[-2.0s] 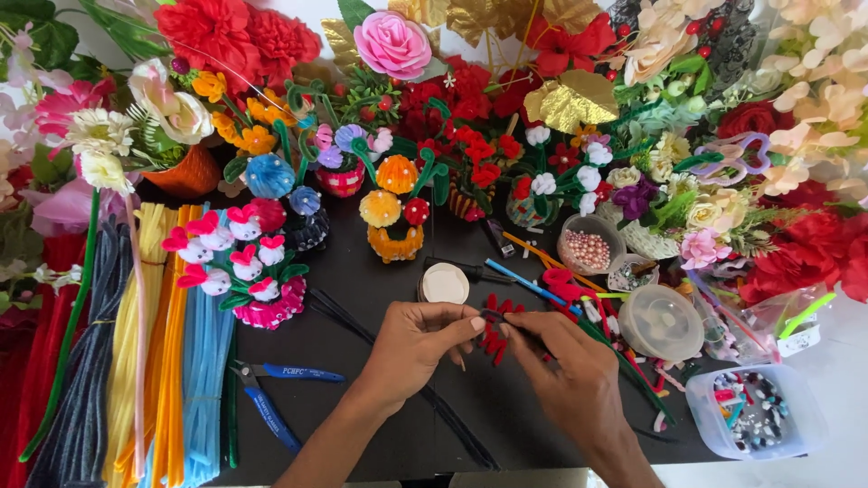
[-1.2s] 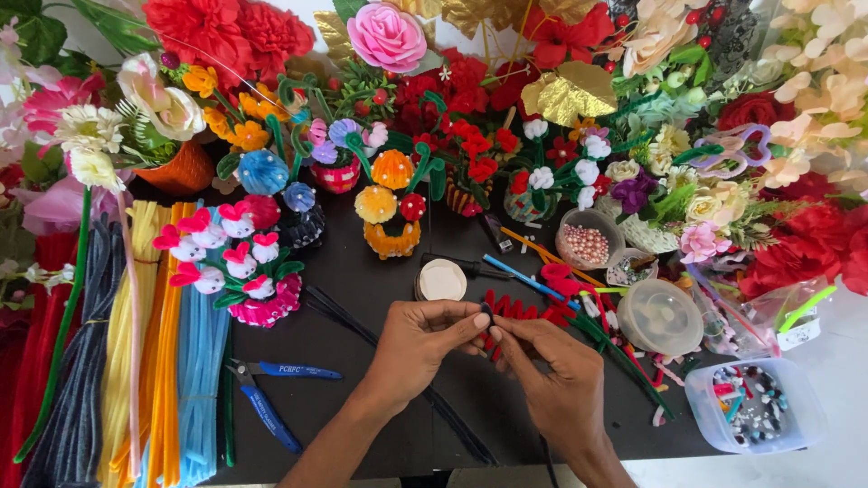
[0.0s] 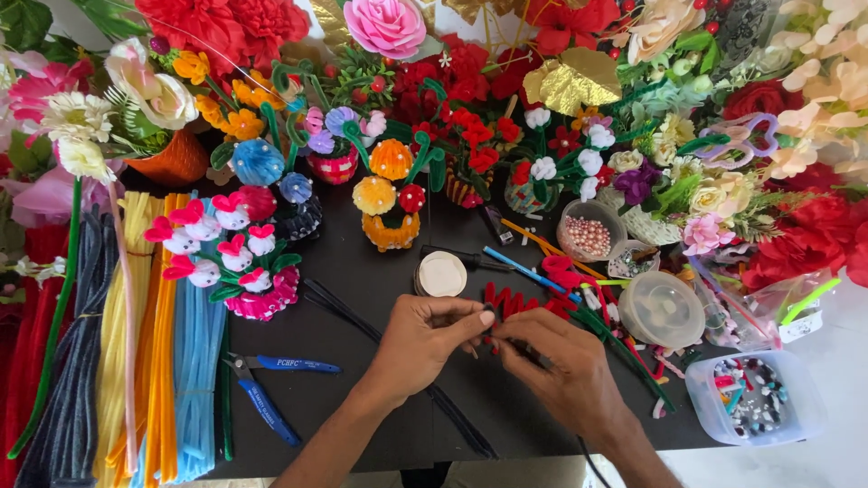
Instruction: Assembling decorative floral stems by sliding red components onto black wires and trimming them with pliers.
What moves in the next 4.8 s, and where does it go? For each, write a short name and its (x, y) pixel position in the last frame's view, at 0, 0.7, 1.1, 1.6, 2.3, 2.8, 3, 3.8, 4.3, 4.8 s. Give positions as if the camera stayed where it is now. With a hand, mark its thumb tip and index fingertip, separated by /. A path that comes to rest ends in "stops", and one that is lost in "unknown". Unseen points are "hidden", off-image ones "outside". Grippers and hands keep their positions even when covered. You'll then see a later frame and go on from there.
black pipe cleaner: (526, 355) (523, 334) (507, 329) (497, 311) (486, 328) (491, 330) (492, 331) (491, 318) (494, 313) (512, 318)
left hand: (488, 318)/(494, 315) (495, 341)/(501, 348) (491, 338)/(500, 338) (482, 316)/(485, 312) (479, 314)/(486, 312) (487, 336)/(493, 338) (485, 338)/(491, 330) (487, 331)/(495, 322) (486, 322)/(493, 312) (483, 320)/(488, 316)
right hand: (502, 343)/(495, 335) (502, 358)/(512, 327) (517, 341)/(509, 329) (510, 323)/(498, 309) (482, 344)/(487, 336) (514, 339)/(493, 322) (508, 336)/(493, 322) (501, 328)/(494, 310) (500, 319)/(502, 310) (511, 326)/(507, 307)

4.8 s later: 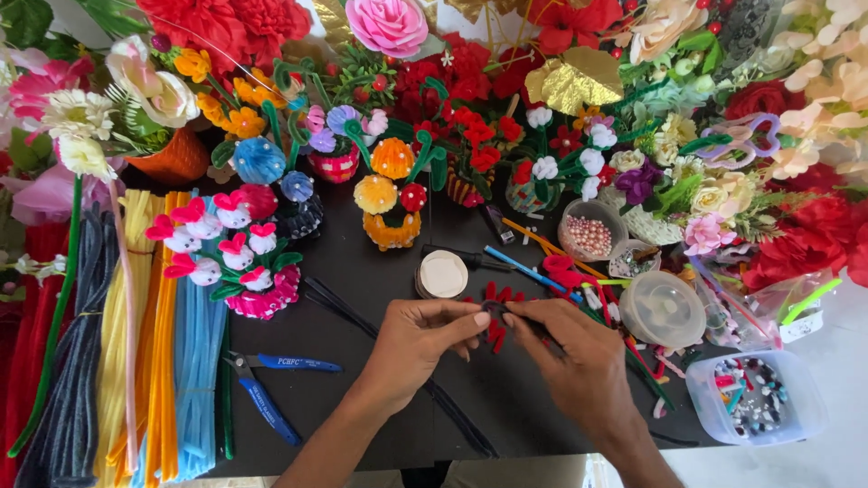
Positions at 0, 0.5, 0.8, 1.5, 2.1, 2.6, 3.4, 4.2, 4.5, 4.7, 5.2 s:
black pipe cleaner: (513, 317) (488, 316) (488, 318) (494, 317) (513, 342) (495, 327) (491, 315) (477, 312) (475, 308) stops
left hand: (484, 319)/(489, 316) (481, 314)/(487, 308) (483, 308)/(491, 309) (492, 324)/(498, 326) (495, 349)/(500, 361) (486, 334)/(492, 335) (485, 321)/(490, 321) (485, 317)/(493, 316) (483, 310)/(476, 341) (484, 309)/(487, 329) (482, 306)/(478, 331)
right hand: (512, 325)/(509, 307) (493, 341)/(491, 319) (493, 344)/(493, 324) (509, 354)/(495, 345) (504, 366)/(514, 342) (507, 335)/(500, 322) (503, 327)/(499, 308) (490, 346)/(489, 321) (495, 339)/(496, 317) (490, 341)/(487, 321) (491, 343)/(490, 329)

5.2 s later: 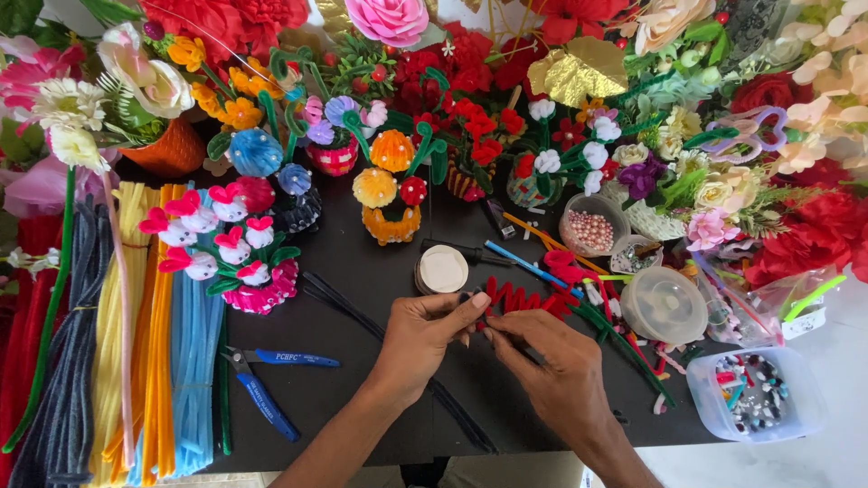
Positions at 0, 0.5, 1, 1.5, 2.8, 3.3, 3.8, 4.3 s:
black pipe cleaner: (472, 301) (472, 307) (502, 353) (498, 355) (485, 314) (468, 308) (464, 304) (473, 319)
left hand: (484, 301)/(480, 327) (486, 308)/(471, 343) (503, 360)/(499, 375) (498, 364)/(486, 385) (486, 321)/(487, 346) (478, 308)/(473, 345) (474, 302)/(477, 326) (482, 313)/(479, 341)
right hand: (493, 338)/(492, 325) (494, 340)/(488, 330) (504, 369)/(519, 337) (499, 372)/(524, 347) (513, 338)/(510, 315) (485, 341)/(486, 315) (484, 342)/(485, 323) (487, 348)/(483, 335)

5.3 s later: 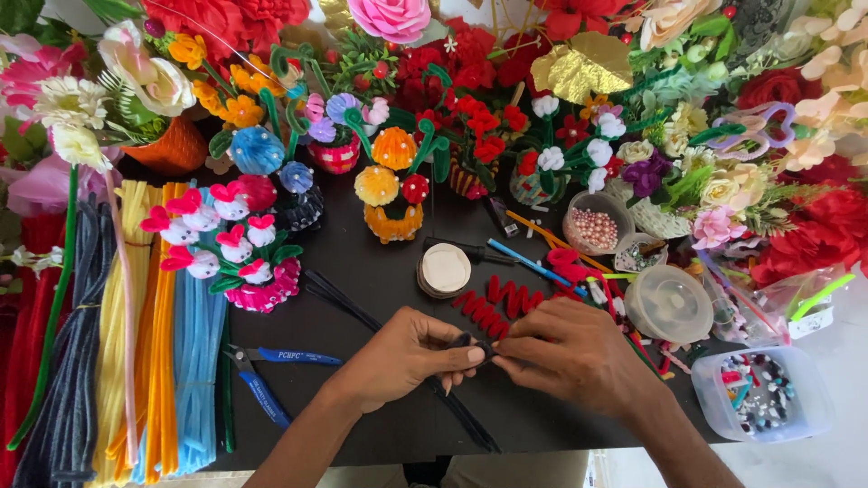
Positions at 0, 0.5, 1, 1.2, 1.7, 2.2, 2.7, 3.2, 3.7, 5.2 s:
black pipe cleaner: (475, 346) (471, 331) (472, 325) (473, 320) (468, 306) (463, 310) (455, 311) (457, 316) (471, 339) (485, 381)
left hand: (483, 354)/(476, 375) (482, 343)/(480, 360) (482, 333)/(483, 353) (482, 332)/(491, 330) (479, 311)/(487, 310) (479, 312)/(490, 318) (475, 310)/(486, 305) (480, 314)/(488, 329) (492, 343)/(475, 375) (504, 407)/(502, 411)
right hand: (494, 362)/(497, 350) (496, 346)/(493, 336) (495, 331)/(500, 323) (498, 332)/(500, 320) (499, 330)/(501, 311) (486, 340)/(485, 315) (483, 345)/(483, 329) (484, 347)/(481, 339) (491, 367)/(504, 349) (517, 403)/(513, 403)

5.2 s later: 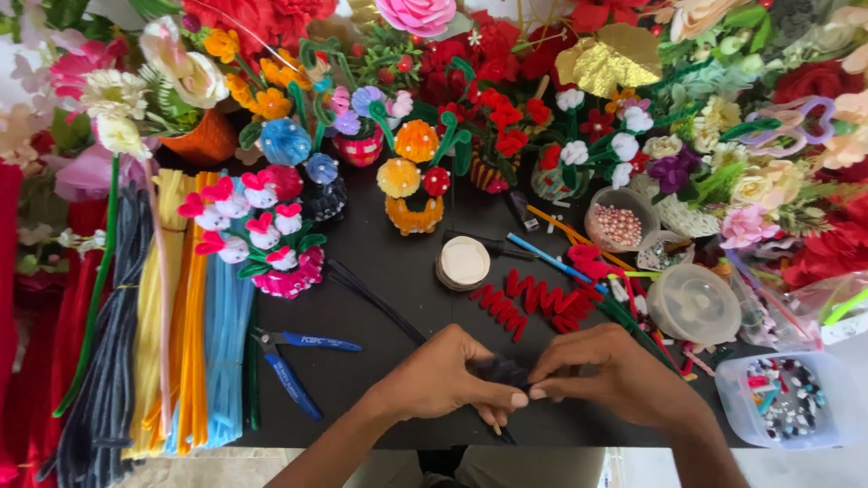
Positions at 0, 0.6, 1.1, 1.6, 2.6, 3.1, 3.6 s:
black pipe cleaner: (502, 371) (574, 342) (573, 338) (573, 338) (573, 338) hidden hidden
black pipe cleaner: hidden hidden hidden (432, 341) (477, 349) (512, 313) (526, 305)
small bunch of black pipe cleaners: (419, 339) (419, 339) (415, 346) (422, 352) (428, 355) stops
left hand: (521, 398)/(518, 403) (395, 333)/(391, 304) (418, 350)/(413, 336) (431, 347)/(426, 326) (435, 269)/(453, 270) (489, 294)/(495, 301) (510, 311)/(515, 325)
right hand: (533, 395)/(530, 395) (601, 353)/(593, 338) (439, 369)/(439, 357) (443, 358)/(443, 364) (520, 394)/(519, 396) (523, 334)/(515, 322) (538, 321)/(535, 301)

